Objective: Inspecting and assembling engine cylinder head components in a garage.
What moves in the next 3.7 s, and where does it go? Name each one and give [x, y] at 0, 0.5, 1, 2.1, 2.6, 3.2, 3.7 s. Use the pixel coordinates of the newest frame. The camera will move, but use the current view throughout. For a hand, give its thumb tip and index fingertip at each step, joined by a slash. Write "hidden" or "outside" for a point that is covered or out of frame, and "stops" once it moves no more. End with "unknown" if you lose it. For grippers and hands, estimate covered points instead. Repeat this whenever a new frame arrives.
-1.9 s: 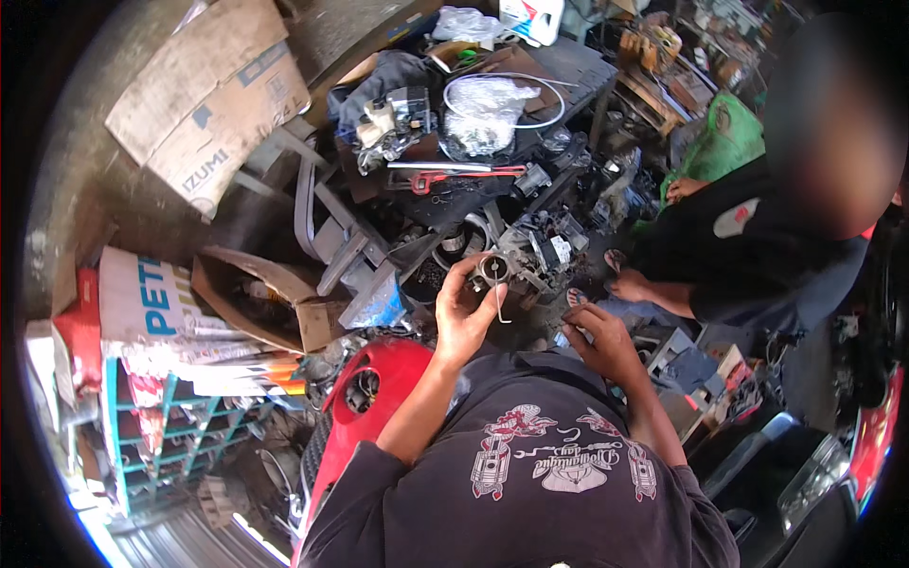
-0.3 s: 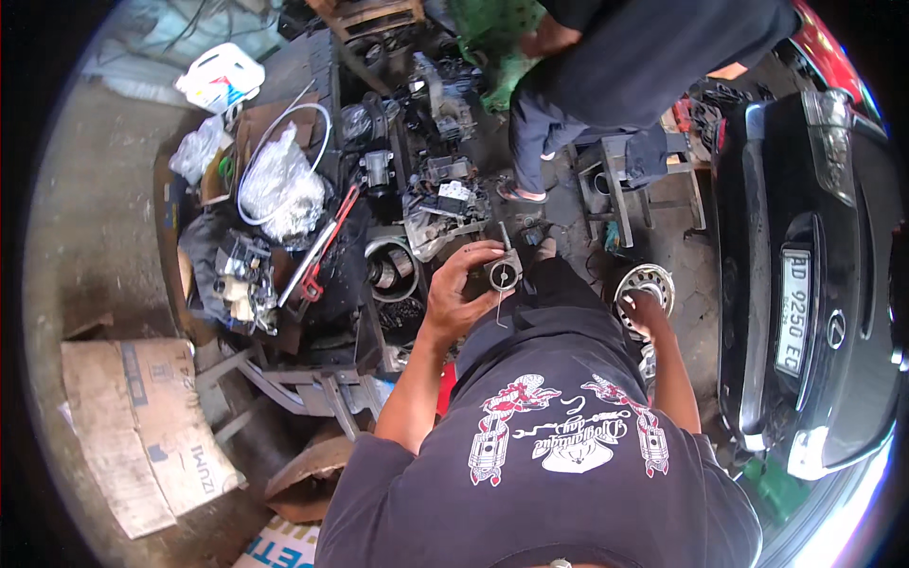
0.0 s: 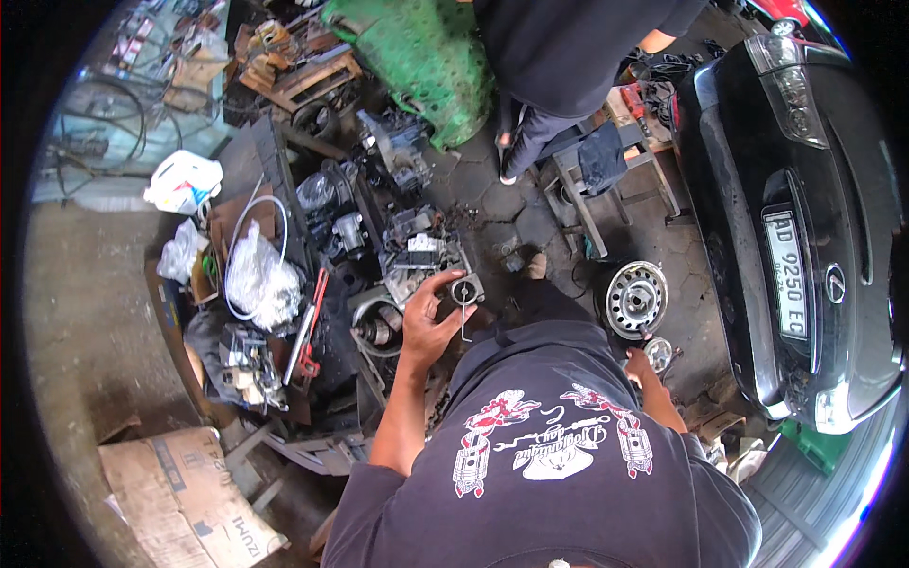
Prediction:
small metal chain tensioner with wire pin: [464, 291] [501, 173] [484, 54] outside outside outside outside
left hand: [472, 310]/[459, 275] [509, 192]/[493, 161] [493, 66]/[483, 47] outside outside outside outside
right hand: [618, 354]/[620, 355] [636, 268]/[635, 271] [616, 223]/[617, 231] [660, 53]/[658, 58] [649, 29]/[650, 37] [636, 1]/[636, 8] outside

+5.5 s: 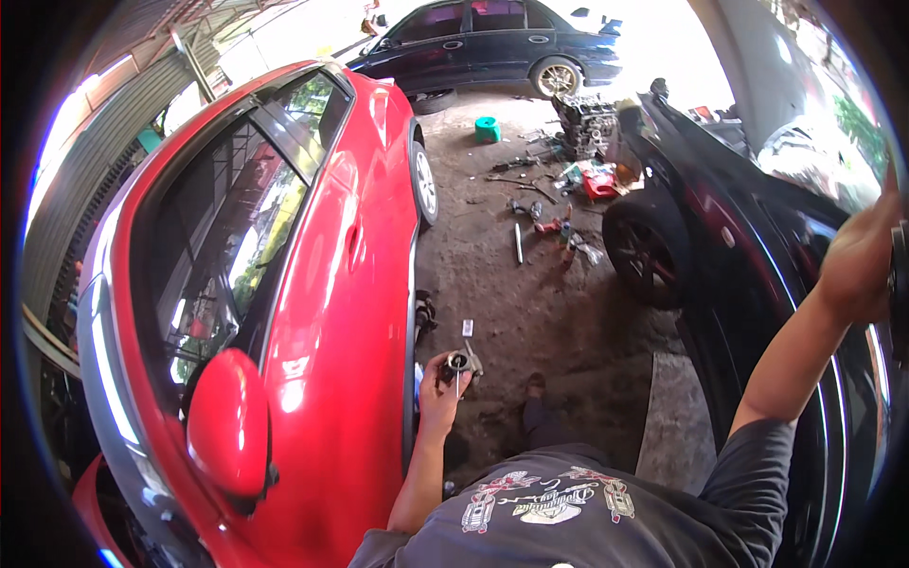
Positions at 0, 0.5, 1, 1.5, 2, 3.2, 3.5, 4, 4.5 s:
small metal chain tensioner with wire pin: [457, 364] [419, 249] [432, 120] [431, 96] [426, 76] [418, 53] [411, 40] [421, 46] [416, 48]
left hand: [466, 375]/[454, 358] [427, 248]/[418, 245] [435, 121]/[432, 120] [434, 95]/[430, 96] [426, 77]/[423, 78] [420, 52]/[417, 54] [414, 41]/[411, 40] [421, 46]/[419, 46] [417, 48]/[416, 47]

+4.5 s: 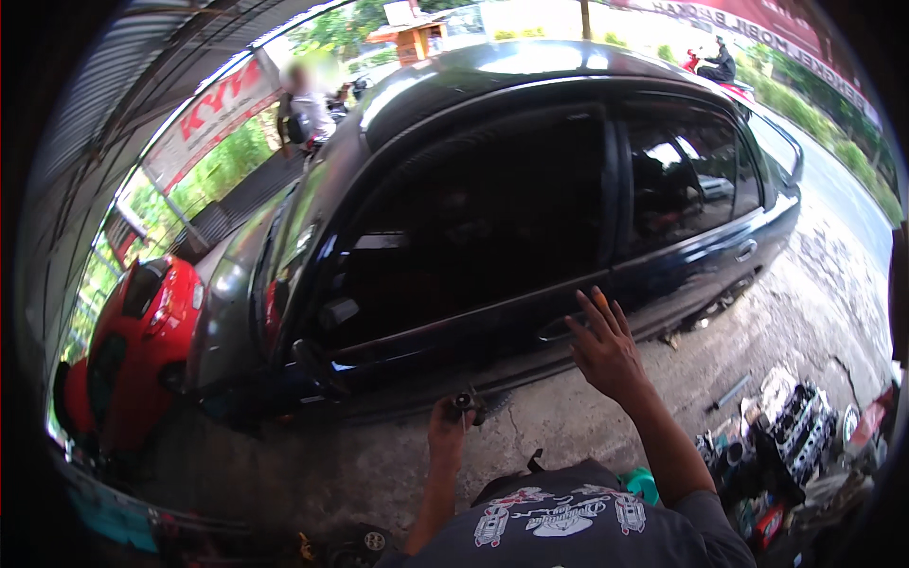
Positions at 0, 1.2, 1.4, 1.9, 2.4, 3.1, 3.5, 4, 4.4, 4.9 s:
small metal chain tensioner with wire pin: [463, 405] [443, 406] [444, 411] [441, 411] [436, 417] [452, 413] [436, 414] [421, 414] [437, 393] [434, 407]
left hand: [470, 412]/[456, 396] [453, 413]/[439, 398] [451, 419]/[437, 406] [451, 419]/[437, 404] [449, 422]/[436, 407] [459, 422]/[448, 407] [445, 423]/[431, 409] [433, 420]/[418, 407] [447, 404]/[431, 388] [448, 417]/[431, 398]
right hand: [576, 348]/[573, 323] [830, 247]/[840, 163] [813, 279]/[834, 177] [717, 315]/[757, 135] [412, 461]/[275, 269] [348, 457]/[295, 332] [487, 451]/[477, 420] [617, 466]/[622, 463] [624, 473]/[625, 472] [609, 446]/[610, 442]

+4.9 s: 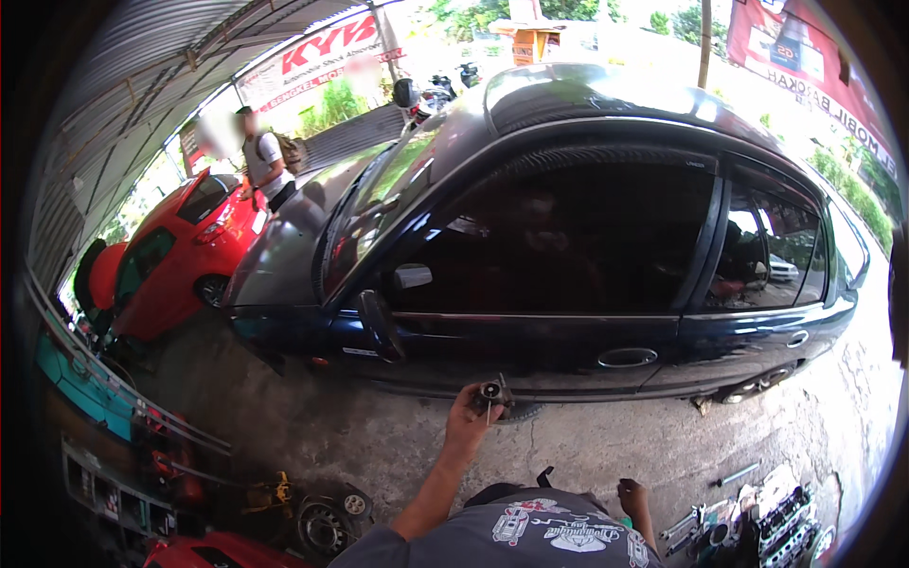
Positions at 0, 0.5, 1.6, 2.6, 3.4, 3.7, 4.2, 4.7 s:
small metal chain tensioner with wire pin: [491, 393] [503, 391] [456, 417] [433, 431] [471, 417] [545, 416] [571, 417] [560, 441]
left hand: [502, 407]/[490, 384] [510, 407]/[499, 383] [474, 421]/[460, 406] [448, 433]/[432, 417] [485, 427]/[473, 409] [555, 428]/[548, 405] [583, 429]/[572, 405] [572, 450]/[558, 431]
right hand: [621, 485]/[622, 482] [675, 481]/[692, 468] [458, 407]/[431, 383] [357, 428]/[341, 419] [628, 561]/[634, 562] outside [649, 514]/[649, 509] [643, 482]/[641, 476]

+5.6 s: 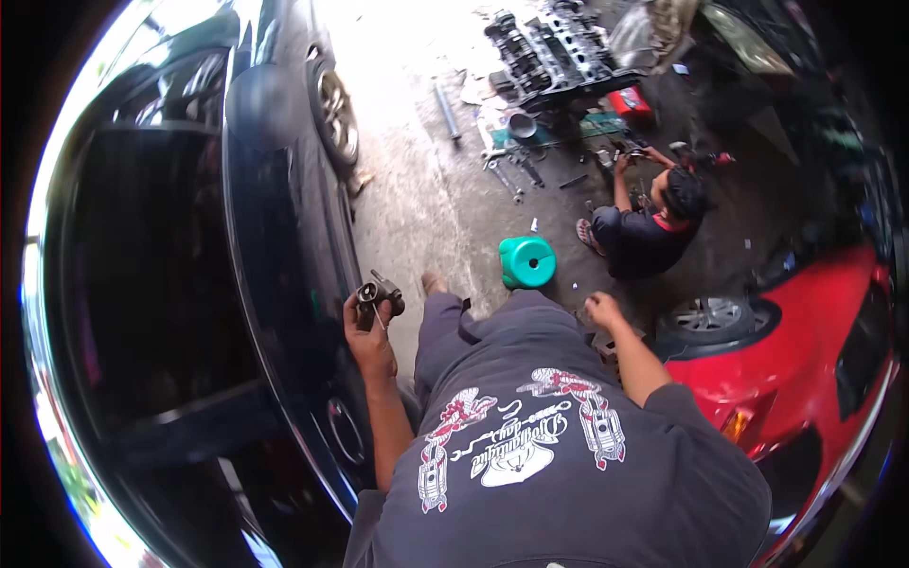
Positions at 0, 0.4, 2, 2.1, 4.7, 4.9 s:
small metal chain tensioner with wire pin: [375, 295] [391, 148] [504, 84] [505, 88] [557, 127] [566, 134]
left hand: [390, 305]/[367, 290] [398, 158]/[389, 143] [508, 89]/[495, 79] [511, 93]/[498, 83] [556, 136]/[557, 123] [563, 143]/[563, 129]
right hand: [585, 300]/[588, 297] [560, 335]/[554, 338] [526, 202]/[528, 216] [528, 199]/[531, 211] [572, 145]/[573, 145] [575, 146]/[576, 140]

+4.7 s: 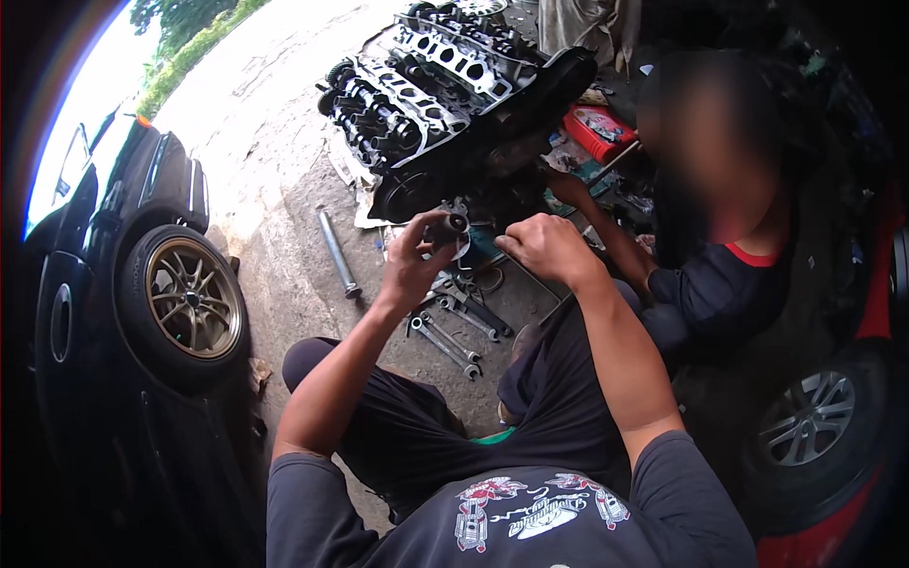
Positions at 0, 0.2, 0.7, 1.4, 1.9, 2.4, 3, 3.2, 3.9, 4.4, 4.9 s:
small metal chain tensioner with wire pin: [450, 226] [468, 235] [453, 280] [428, 301] [430, 307] [436, 302] [431, 303] [435, 304] stops
left hand: [454, 247]/[445, 217] [471, 259]/[458, 226] [463, 297]/[442, 270] [442, 318]/[420, 286] [448, 324]/[434, 291] [447, 321]/[430, 292] [442, 320]/[424, 294] [446, 322]/[428, 295] stops
right hand: [502, 252]/[507, 248] [492, 256]/[497, 240] [463, 304]/[466, 276] [445, 299]/[437, 285] [442, 305]/[439, 296] [456, 276]/[461, 267] [452, 316]/[454, 300] [452, 320]/[456, 299] [458, 322]/[461, 299] stops

